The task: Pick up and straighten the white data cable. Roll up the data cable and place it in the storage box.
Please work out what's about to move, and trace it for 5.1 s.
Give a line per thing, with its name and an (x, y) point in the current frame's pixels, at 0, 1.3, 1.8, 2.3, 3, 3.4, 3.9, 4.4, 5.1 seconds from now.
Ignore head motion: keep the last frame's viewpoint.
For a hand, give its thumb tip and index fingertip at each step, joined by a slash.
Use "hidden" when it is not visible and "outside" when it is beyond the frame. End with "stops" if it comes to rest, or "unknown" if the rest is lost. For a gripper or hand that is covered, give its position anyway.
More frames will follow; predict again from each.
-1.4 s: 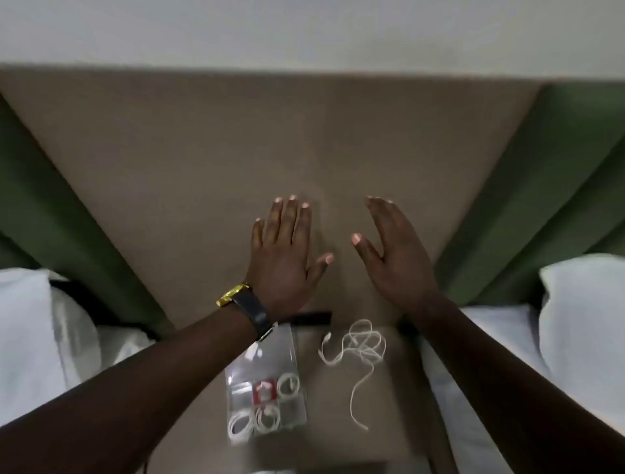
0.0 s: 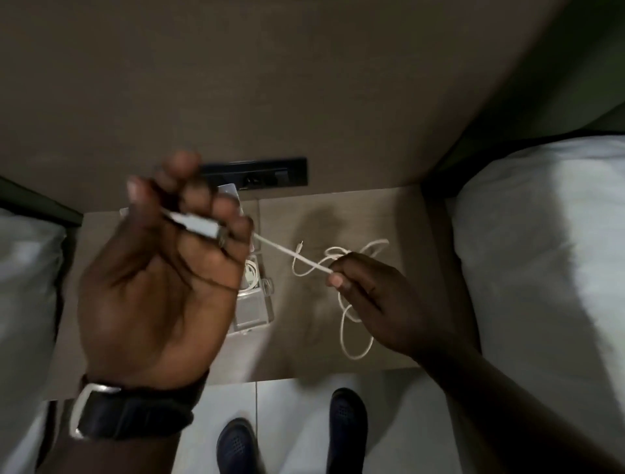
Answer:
white data cable: (293, 254) (171, 183) (147, 162) (207, 285) (249, 247) (195, 265) (187, 233) (221, 270) (188, 267)
right hand: (334, 272)/(330, 284) (271, 213)/(284, 234) (357, 222)/(363, 220) (320, 224)/(287, 178) (289, 222)/(299, 240) (261, 305)/(252, 293) (265, 256)/(266, 265) (271, 229)/(294, 219) (269, 253)/(251, 215)

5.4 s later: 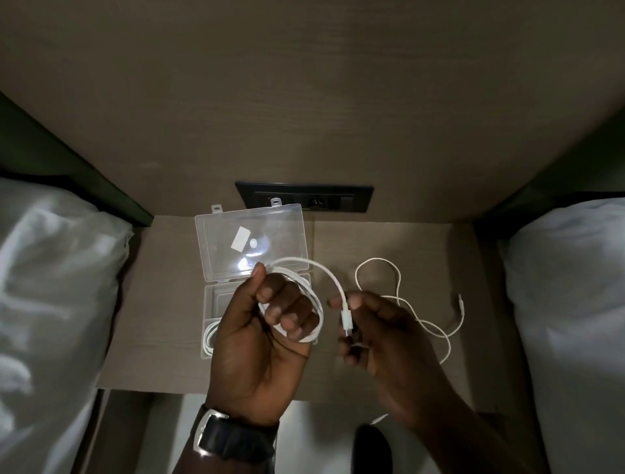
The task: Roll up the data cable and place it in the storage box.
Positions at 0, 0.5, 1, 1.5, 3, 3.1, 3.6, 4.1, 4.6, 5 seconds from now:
white data cable: (301, 283) (316, 285) (300, 334) (273, 334) (218, 298) (219, 298) (221, 302) stops
clear plastic storage box: (239, 279) (239, 279) (239, 279) (239, 279) (239, 279) (239, 279) (239, 279) (239, 279) (249, 299) (251, 287)
left hand: (266, 267)/(269, 298) (319, 310)/(292, 355) (283, 307)/(290, 345) (245, 328)/(270, 336) (192, 309)/(200, 285) (195, 309)/(203, 285) (203, 298)/(212, 293) (208, 296)/(198, 290) (207, 300)/(205, 297) (320, 322)/(322, 321)
right hand: (346, 304)/(329, 308) (383, 290)/(363, 260) (311, 336)/(288, 367) (293, 310)/(283, 314) (230, 287)/(230, 287) (230, 288)/(232, 287) (239, 292)/(231, 296) (232, 304)/(227, 288) (295, 287)/(289, 281) (464, 303)/(462, 318)

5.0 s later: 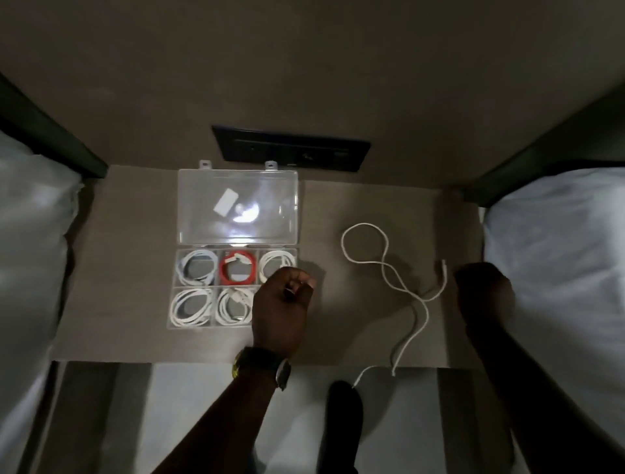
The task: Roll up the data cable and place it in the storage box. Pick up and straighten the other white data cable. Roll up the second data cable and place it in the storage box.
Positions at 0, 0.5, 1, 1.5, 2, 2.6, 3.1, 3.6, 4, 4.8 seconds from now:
off-white data cable: (400, 285) (415, 298) (349, 283) (393, 271) (402, 210) (376, 239) (330, 231) (292, 226) (338, 277) (290, 269)
left hand: (309, 285)/(311, 285) (444, 256)/(446, 246) (385, 114)/(411, 86) (439, 171)/(468, 163) (415, 195)/(426, 216) (393, 221)/(406, 242) (338, 205)/(353, 221) (277, 180)/(286, 160) (350, 262)/(379, 285) (251, 226)/(270, 256)
right hand: (450, 267)/(447, 282) (436, 257)/(434, 252) (446, 281)/(432, 306) (400, 177)/(381, 137) (460, 173)/(451, 188) (428, 198)/(421, 216) (355, 284)/(352, 288) (316, 319)/(317, 346) (377, 235)/(384, 238) (314, 266)/(299, 277)

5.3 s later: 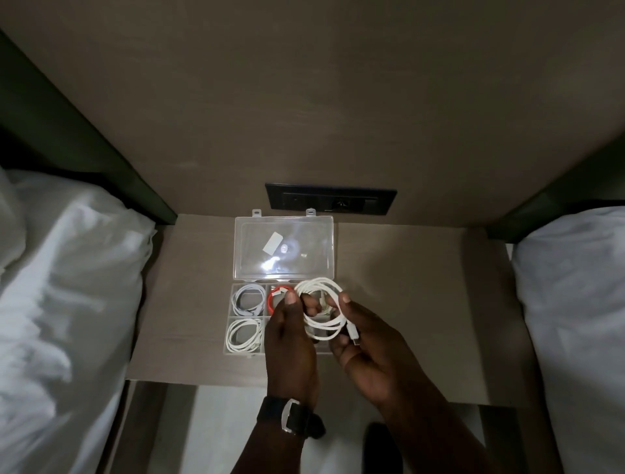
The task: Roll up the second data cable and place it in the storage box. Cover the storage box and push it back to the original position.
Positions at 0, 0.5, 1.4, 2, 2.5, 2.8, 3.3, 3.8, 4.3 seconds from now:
off-white data cable: (320, 308) (314, 350) (313, 332) stops
clear plastic storage box: (281, 285) (281, 285) (281, 285) (281, 285) (281, 285) (281, 285) (281, 285) (279, 285) (277, 315)
left hand: (290, 291)/(318, 304) (298, 356)/(308, 352) (307, 344)/(304, 343) (317, 333)/(300, 343) (304, 341)/(304, 342) (308, 339)/(306, 341) (310, 341)/(307, 338) (224, 277)/(227, 268) (231, 316)/(234, 301)
right hand: (333, 298)/(324, 297) (330, 341)/(329, 341) (322, 327)/(324, 329) (327, 362)/(321, 342) (319, 345)/(321, 342) (322, 341)/(320, 339) (321, 338)/(318, 339) (332, 264)/(332, 250) (309, 326)/(315, 307)

